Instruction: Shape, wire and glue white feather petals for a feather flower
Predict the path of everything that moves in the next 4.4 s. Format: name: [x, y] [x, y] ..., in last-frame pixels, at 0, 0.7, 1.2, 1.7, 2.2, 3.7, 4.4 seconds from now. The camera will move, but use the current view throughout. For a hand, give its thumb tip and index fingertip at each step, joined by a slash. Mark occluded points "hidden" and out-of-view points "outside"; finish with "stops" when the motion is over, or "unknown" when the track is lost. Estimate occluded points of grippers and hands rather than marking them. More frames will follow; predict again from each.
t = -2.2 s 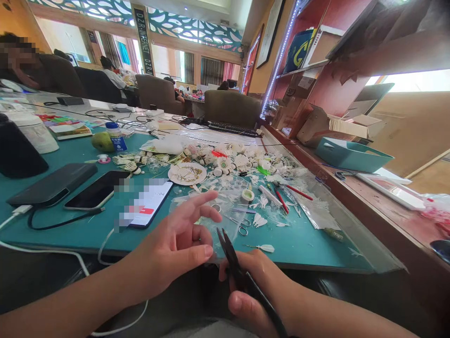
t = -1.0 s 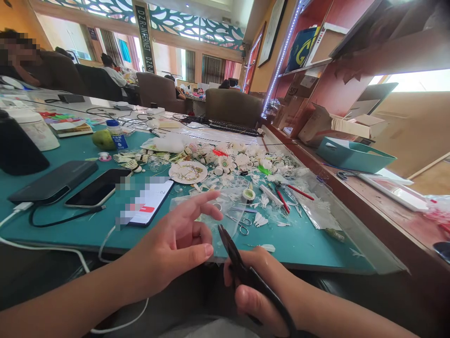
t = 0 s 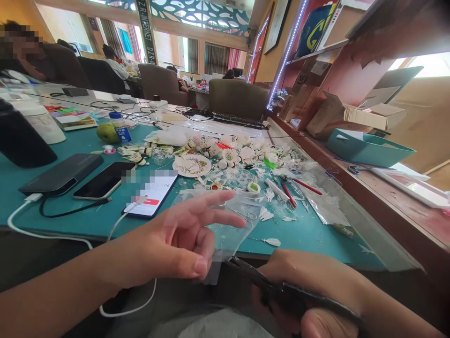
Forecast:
black scissors: [283, 294] [274, 300] [273, 298] [270, 299] [266, 298] [262, 293] [260, 295]
clear plastic sheet: [232, 228] [241, 239] [247, 241] [248, 244] [248, 245] [234, 249] [230, 250]
left hand: [212, 268]/[234, 193] [215, 298]/[245, 208] [216, 305]/[247, 214] [215, 315]/[247, 219] [215, 328]/[249, 222] [210, 334]/[248, 219] [217, 322]/[247, 222]
right hand: outside/[280, 328] outside outside outside outside/[247, 333] [258, 337]/[248, 322] outside/[248, 323]

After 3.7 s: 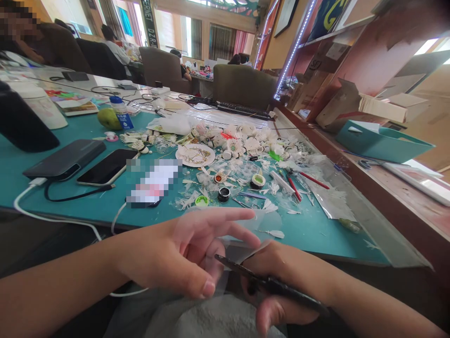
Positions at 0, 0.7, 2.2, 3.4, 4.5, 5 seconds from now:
black scissors: [267, 284] [266, 286] [261, 286] [256, 282] [264, 283] [260, 281]
clear plastic sheet: [240, 239] [236, 240] [236, 249] [232, 245] [238, 243] [236, 244]
left hand: [215, 323]/[255, 209] [222, 312]/[255, 213] outside/[264, 231] [223, 333]/[260, 227] [233, 216]/[256, 224] [236, 223]/[259, 228]
right hand: [265, 329]/[251, 310] outside/[251, 311] outside/[242, 313] outside/[247, 306] outside/[245, 312] outside/[245, 314]

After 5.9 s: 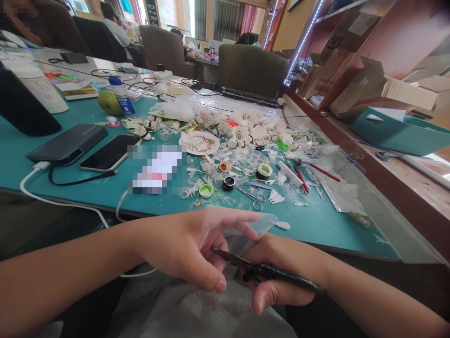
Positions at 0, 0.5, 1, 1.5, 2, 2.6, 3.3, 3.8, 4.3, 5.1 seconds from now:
black scissors: [260, 269] [268, 274] [284, 268] [313, 208] [305, 211] [301, 203] [302, 201] [342, 199] stops
clear plastic sheet: [240, 232] [243, 228] [245, 202] [239, 187] [221, 190] [224, 170] hidden hidden hidden hidden
left hand: [224, 320]/[270, 217] [213, 329]/[268, 217] [214, 266]/[261, 181] [212, 220]/[246, 162] [209, 214]/[243, 179] [218, 191]/[246, 160] [218, 128]/[219, 124] [270, 212]/[265, 173] [259, 213]/[260, 188] [267, 222]/[263, 219]
right hand: outside/[255, 298] outside/[249, 299] [268, 328]/[247, 270] [297, 216]/[307, 210] [298, 222]/[295, 202] [306, 212]/[292, 197] [296, 204]/[295, 195] [273, 221]/[258, 206] [277, 212]/[283, 216] [342, 230]/[340, 236]

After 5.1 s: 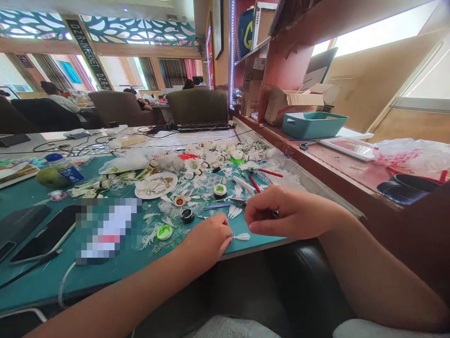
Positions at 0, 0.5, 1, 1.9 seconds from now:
white feather petal on wire: [241, 237] [241, 236] [243, 238] [195, 216]
left hand: [230, 241]/[228, 239] [228, 237]/[226, 236] [238, 241]/[235, 242] [195, 220]/[198, 227]
right hand: [251, 232]/[256, 236] [255, 214]/[261, 219] [255, 209]/[264, 215] [247, 224]/[248, 229]

